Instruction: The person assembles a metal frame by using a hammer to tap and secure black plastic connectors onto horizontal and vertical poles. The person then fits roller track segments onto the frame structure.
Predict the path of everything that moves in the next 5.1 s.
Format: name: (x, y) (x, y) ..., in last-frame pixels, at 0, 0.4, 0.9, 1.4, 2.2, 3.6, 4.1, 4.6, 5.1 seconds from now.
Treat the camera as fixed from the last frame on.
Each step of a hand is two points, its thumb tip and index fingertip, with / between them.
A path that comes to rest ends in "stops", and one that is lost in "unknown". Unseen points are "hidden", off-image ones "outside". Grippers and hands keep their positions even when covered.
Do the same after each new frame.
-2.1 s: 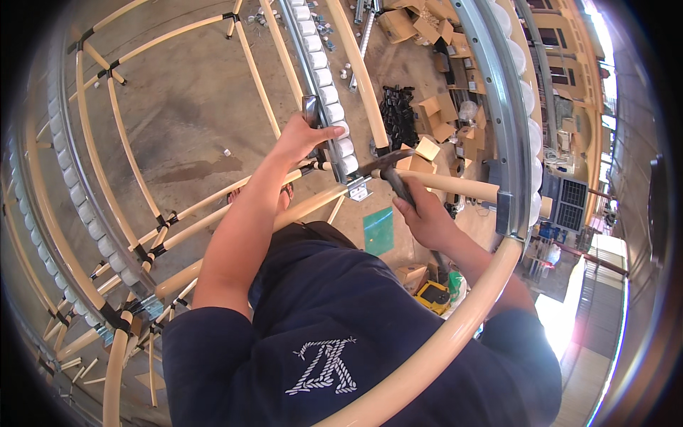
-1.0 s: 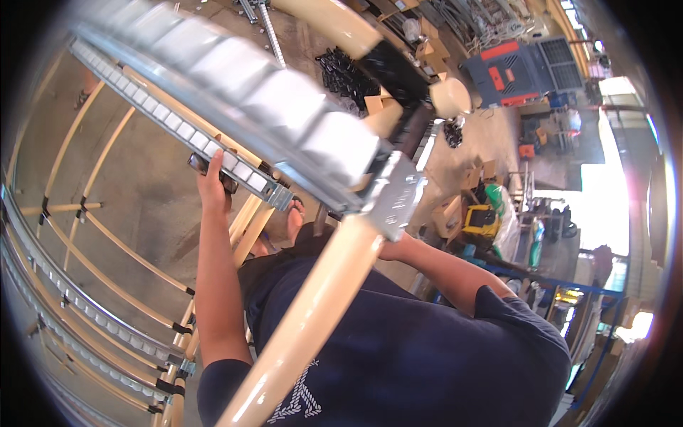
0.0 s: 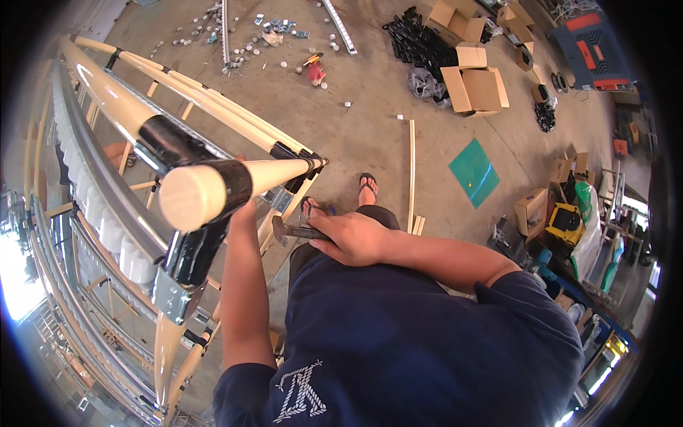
hammer: (302, 232) (296, 229) (312, 237) (307, 184) (308, 183) (316, 191) (305, 179) hidden hidden
left hand: (239, 158)/(237, 160) (240, 166)/(239, 164) (244, 153)/(230, 158) (254, 148)/(240, 158) (256, 145)/(241, 152) (258, 144)/(239, 153) (254, 145)/(241, 148) (253, 150)/(240, 153) (250, 156)/(235, 159)
right hand: (318, 246)/(315, 224) (311, 242)/(309, 224) (318, 244)/(312, 221) (349, 207)/(344, 199) (347, 205)/(339, 199) (337, 219)/(329, 201) (335, 218)/(318, 205) (326, 210)/(321, 202) (309, 221)/(312, 209)

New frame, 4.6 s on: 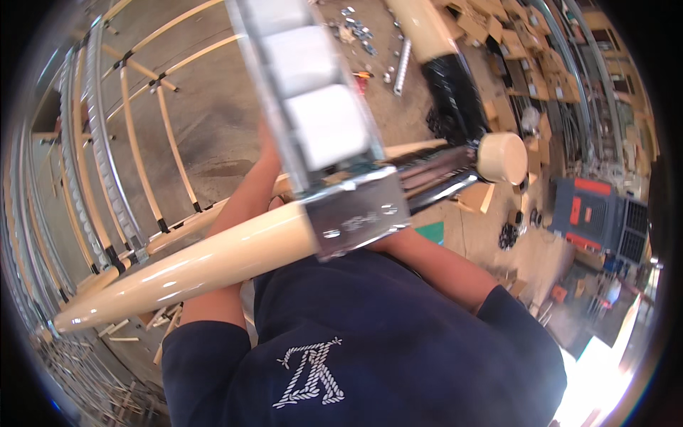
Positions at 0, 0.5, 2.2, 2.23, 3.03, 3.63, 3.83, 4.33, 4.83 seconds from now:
hammer: hidden hidden (386, 228) (380, 229) (252, 236) (180, 243) (173, 244) (162, 244) (165, 243)
left hand: (297, 114)/(279, 107) (291, 117)/(271, 109) (253, 121)/(246, 133) (249, 129)/(243, 140) (146, 254)/(153, 254) (163, 248)/(169, 250) stops
right hand: (341, 210)/(336, 200) (320, 211)/(322, 202) (387, 244)/(385, 232) (385, 245)/(383, 233) (260, 250)/(261, 235) (194, 253)/(206, 251) (184, 250)/(197, 244) (170, 248)/(181, 242) (174, 245)/(184, 241)

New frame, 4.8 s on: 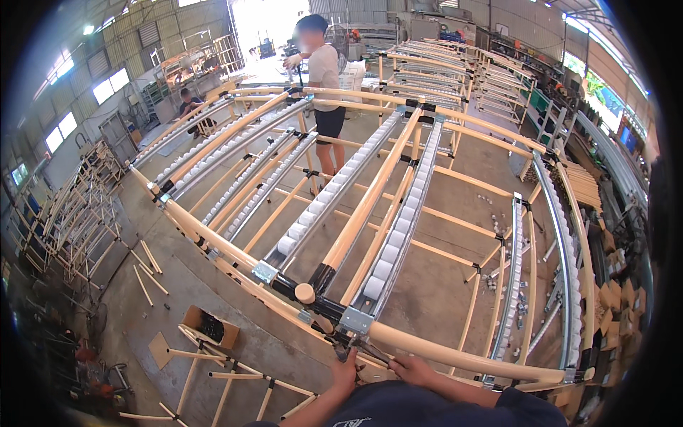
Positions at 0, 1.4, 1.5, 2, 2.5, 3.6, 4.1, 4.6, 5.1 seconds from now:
flat metal bar: (344, 354) (342, 353) (342, 353) (340, 354) (339, 356) (345, 358) (347, 359) (344, 361) (351, 368)

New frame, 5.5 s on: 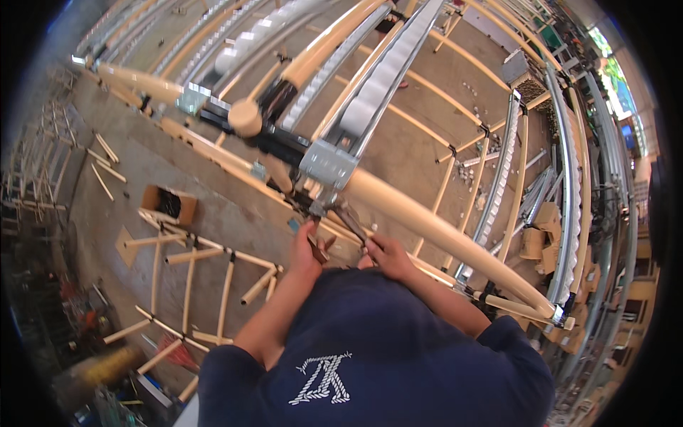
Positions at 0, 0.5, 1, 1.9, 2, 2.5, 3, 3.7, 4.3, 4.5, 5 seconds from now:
hammer: (352, 225) (364, 224) (348, 226) (347, 221) (347, 219) (349, 224) (349, 229) (316, 241) (302, 213) (297, 204) (288, 185)
flat metal bar: (313, 244) (312, 247) (309, 241) (311, 242) (311, 244) (308, 242) (280, 247) (242, 179) hidden hidden hidden
left hand: (309, 225)/(317, 220) (308, 223)/(314, 218) (306, 220)/(314, 215) (303, 220)/(312, 215) (303, 221)/(312, 215) (304, 219)/(312, 215) (269, 225)/(275, 223) (253, 182)/(255, 183) (264, 195)/(270, 188) (267, 196)/(276, 196) (267, 194)/(274, 196)
right hand: (368, 244)/(367, 247) (370, 242)/(370, 247) (365, 244)/(368, 248) (363, 237)/(368, 242) (364, 239)/(369, 245) (362, 242)/(369, 248) (362, 248)/(366, 255) (323, 257)/(331, 255) (273, 220)/(283, 224) (281, 233)/(288, 231) (282, 233)/(291, 230)

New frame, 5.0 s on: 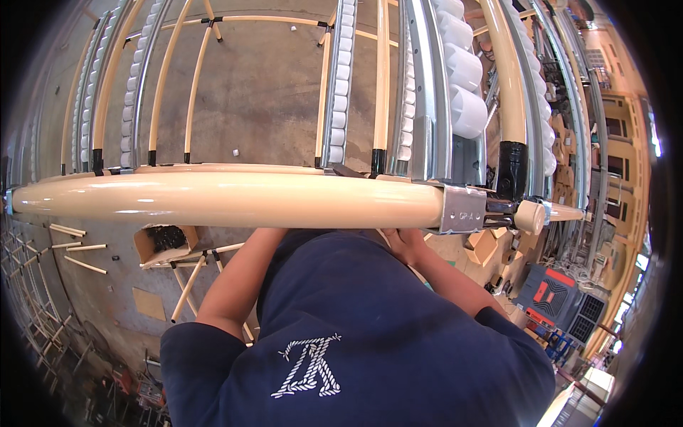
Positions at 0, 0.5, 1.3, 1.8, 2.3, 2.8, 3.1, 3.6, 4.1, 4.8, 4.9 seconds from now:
hammer: (350, 171) (351, 174) (353, 180) (356, 183) (357, 186) (363, 187) (366, 191) (349, 191) (354, 181) (353, 180) (360, 176)
flat metal bar: hidden hidden hidden (309, 127) (320, 119) stops
left hand: (319, 187)/(322, 183) (323, 192)/(327, 185) (317, 195)/(321, 182) (326, 134)/(312, 131) (342, 132)/(322, 136) stops
right hand: (379, 225)/(376, 214) (383, 219)/(381, 211) (380, 225)/(376, 212) (379, 239)/(379, 218) (378, 243)/(377, 220) (382, 247)/(379, 222) (381, 246)/(376, 225) (375, 236)/(372, 221) (381, 231)/(377, 219) stops

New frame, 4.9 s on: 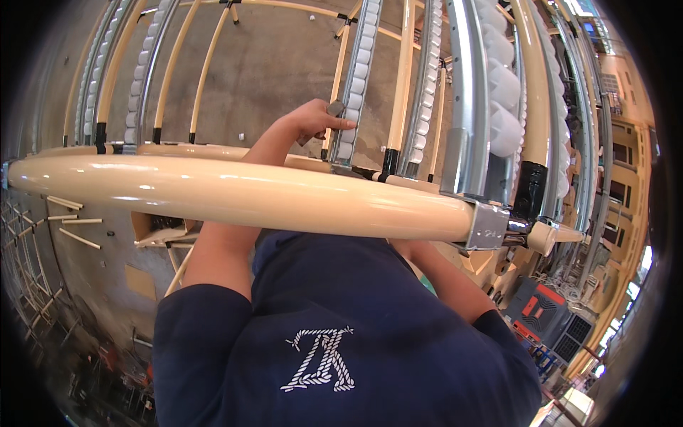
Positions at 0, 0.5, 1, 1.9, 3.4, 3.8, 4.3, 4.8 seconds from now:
hammer: (368, 174) (366, 177) (363, 179) (176, 153) (187, 137) (162, 152) (159, 152) (148, 158)
flat metal bar: (334, 110) (337, 115) (264, 132) (152, 175) (158, 184) (159, 184) (158, 183) (152, 185)
left hand: (353, 129)/(331, 132) (354, 131)/(329, 135) (300, 116)/(295, 125) (144, 152)/(157, 156) (129, 179)/(157, 151) (128, 180)/(159, 151) (128, 177)/(156, 150) (123, 178)/(152, 157)
right hand: (384, 228)/(380, 217) (387, 218)/(386, 207) (376, 203)/(384, 208) (190, 166)/(202, 174) (184, 160)/(199, 166) (177, 161)/(191, 168) (170, 161)/(185, 164) (164, 169)/(182, 169)

